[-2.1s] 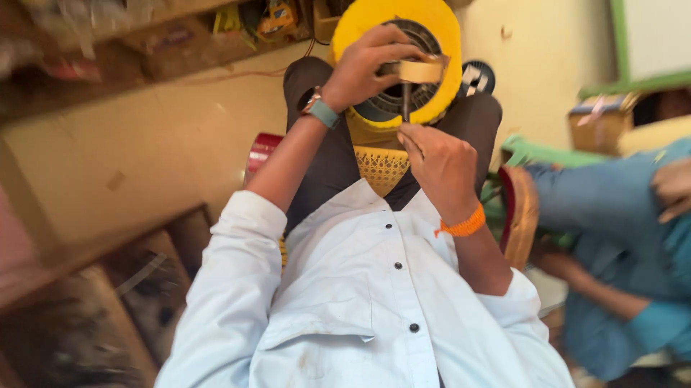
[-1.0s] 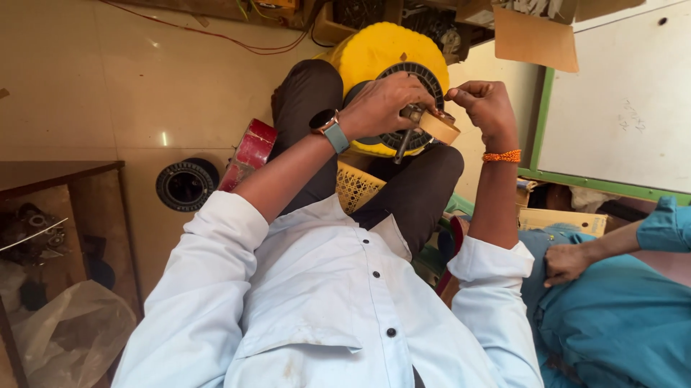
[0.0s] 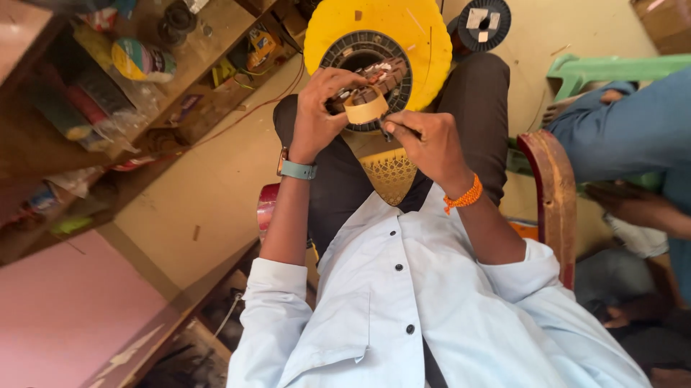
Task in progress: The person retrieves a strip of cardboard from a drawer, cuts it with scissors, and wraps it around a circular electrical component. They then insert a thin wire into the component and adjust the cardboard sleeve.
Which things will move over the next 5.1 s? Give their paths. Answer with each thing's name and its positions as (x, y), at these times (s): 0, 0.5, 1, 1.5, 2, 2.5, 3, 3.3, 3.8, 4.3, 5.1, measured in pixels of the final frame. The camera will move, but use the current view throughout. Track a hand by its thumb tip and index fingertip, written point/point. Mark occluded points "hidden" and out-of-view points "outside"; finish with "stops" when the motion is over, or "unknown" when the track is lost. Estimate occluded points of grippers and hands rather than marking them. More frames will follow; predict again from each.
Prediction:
tan cardboard strip: (366, 109) (346, 111) (344, 122) (346, 124) (351, 125) (375, 125) (398, 121) (392, 123) (393, 125) (396, 121) (402, 125)
left hand: (362, 107)/(362, 80) (358, 111)/(349, 83) (353, 114)/(348, 90) (355, 119)/(350, 93) (357, 116)/(351, 90) (356, 114)/(361, 89) (373, 110)/(372, 84) (371, 125)/(368, 79) (375, 120)/(365, 90) (376, 119)/(368, 91) (383, 115)/(371, 93)
right hand: (389, 124)/(386, 117) (379, 131)/(374, 121) (378, 135)/(371, 124) (375, 151)/(366, 145) (379, 160)/(372, 150) (385, 166)/(382, 156) (408, 156)/(406, 150) (403, 159)/(399, 151) (413, 152)/(412, 147) (419, 146)/(426, 139) (407, 106)/(410, 91)

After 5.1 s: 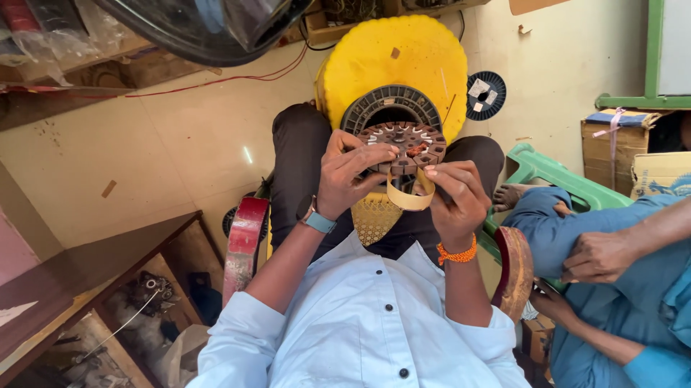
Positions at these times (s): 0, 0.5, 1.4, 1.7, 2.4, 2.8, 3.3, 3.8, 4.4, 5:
tan cardboard strip: (410, 195) (412, 197) (415, 197) (416, 194) (416, 198) (417, 196) (415, 196) (415, 209) (410, 209) (423, 197)
right hand: (419, 177)/(431, 170) (421, 178)/(434, 174) (416, 177)/(435, 171) (413, 176)/(434, 168) (440, 212)/(451, 195) (427, 197)/(442, 177) (428, 201)/(445, 173) (410, 211)/(429, 196) (417, 203)/(435, 190) (433, 184)/(447, 175)

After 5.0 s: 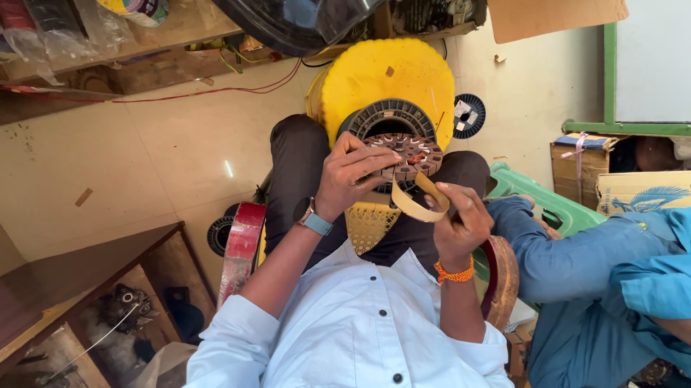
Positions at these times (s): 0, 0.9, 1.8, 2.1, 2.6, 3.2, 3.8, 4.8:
tan cardboard strip: (419, 205) (421, 213) (418, 210) (413, 210) (413, 202) (406, 198) (405, 197) (400, 186)
left hand: (387, 180)/(398, 156) (388, 182)/(398, 159) (390, 184)/(397, 161) (390, 184)/(397, 162) (392, 185)/(398, 160) (378, 177)/(391, 152) (399, 207)/(395, 183) (396, 181)/(386, 167)
right hand: (428, 192)/(442, 184) (439, 203)/(453, 192) (430, 195)/(444, 185) (423, 194)/(433, 184) (417, 182)/(427, 170) (414, 180)/(421, 167) stops

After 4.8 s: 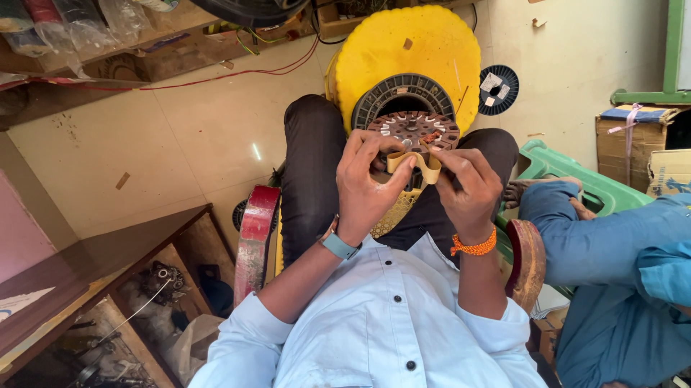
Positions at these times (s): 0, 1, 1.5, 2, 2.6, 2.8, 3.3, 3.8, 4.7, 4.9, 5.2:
tan cardboard strip: (415, 165) (418, 162) (420, 162) (424, 161) (415, 181) (416, 232) (405, 262) (418, 262) (457, 181) stops
left hand: (410, 160)/(399, 145) (413, 157)/(398, 146) (414, 156)/(404, 149) (418, 158)/(406, 147) (424, 214)/(414, 199) (369, 250)/(371, 221) (406, 267)/(415, 238) (403, 253)/(397, 244) (374, 184)/(373, 182) (387, 186)/(384, 179) (418, 170)/(424, 138)
right hand: (432, 164)/(438, 149) (429, 190)/(457, 158) (427, 167)/(445, 148) (425, 167)/(449, 146) (436, 192)/(446, 188) (444, 235)/(450, 220) (412, 237)/(426, 227) (400, 239)/(413, 235) (439, 167)/(452, 156) (434, 163)/(444, 152) (436, 162)/(445, 151)

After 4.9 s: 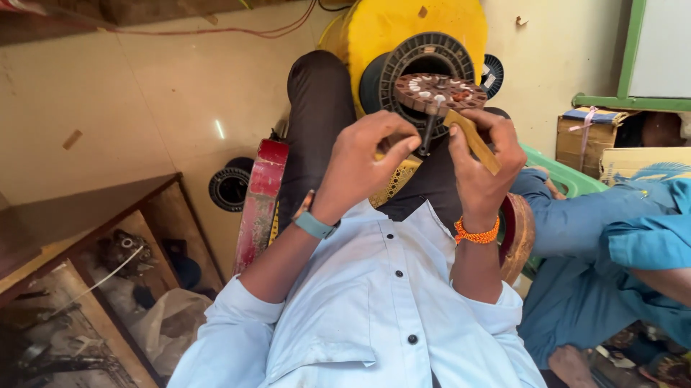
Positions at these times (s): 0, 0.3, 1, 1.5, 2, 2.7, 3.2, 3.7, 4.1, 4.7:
tan cardboard strip: (472, 140) (475, 143) (469, 128) (458, 132) (450, 127) (449, 127) (442, 144) (441, 140) (441, 142) (430, 145)
round slotted motor stator with shaft: (439, 94) (441, 97) (442, 95) (434, 97) (427, 96) (425, 97) (427, 101) stops
left hand: (415, 142)/(411, 136) (442, 132)/(458, 96) (446, 122)/(452, 93) (432, 125)/(440, 99) (421, 122)/(431, 97) (416, 123)/(427, 99) (421, 130)/(430, 104) stops
right hand: (456, 126)/(469, 114) (459, 125)/(470, 114) (448, 129)/(471, 107) (466, 139)/(479, 120) (457, 148)/(472, 110) (470, 137)/(484, 125) (446, 146)/(493, 137) (438, 136)/(488, 124) (444, 146)/(463, 131) (443, 132)/(456, 137)

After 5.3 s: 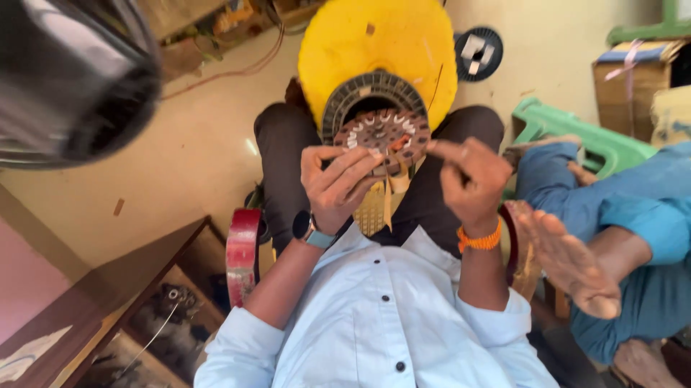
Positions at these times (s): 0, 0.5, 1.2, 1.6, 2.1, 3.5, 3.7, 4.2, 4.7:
tan cardboard strip: (395, 183) (401, 179) (400, 170) (398, 172) (390, 177) (393, 166) (394, 162) (391, 154) (395, 186)
round slotted motor stator with shaft: (383, 139) (382, 141) (382, 139) (381, 138) (380, 139) (381, 141) (381, 139) (380, 141) (383, 170)
left hand: (381, 175)/(379, 155) (383, 171)/(380, 152) (382, 165)/(377, 148) (381, 164)/(378, 147) (381, 164)/(378, 146) (379, 160)/(375, 142) (379, 157)/(375, 139) (378, 155)/(374, 136) (376, 224)/(353, 194)
right hand: (449, 158)/(434, 144) (402, 174)/(419, 162) (399, 177)/(417, 154) (398, 179)/(423, 169) (393, 171)/(414, 170) (437, 184)/(438, 172) (436, 188)/(437, 180) (412, 228)/(408, 215) (427, 222)/(423, 209)

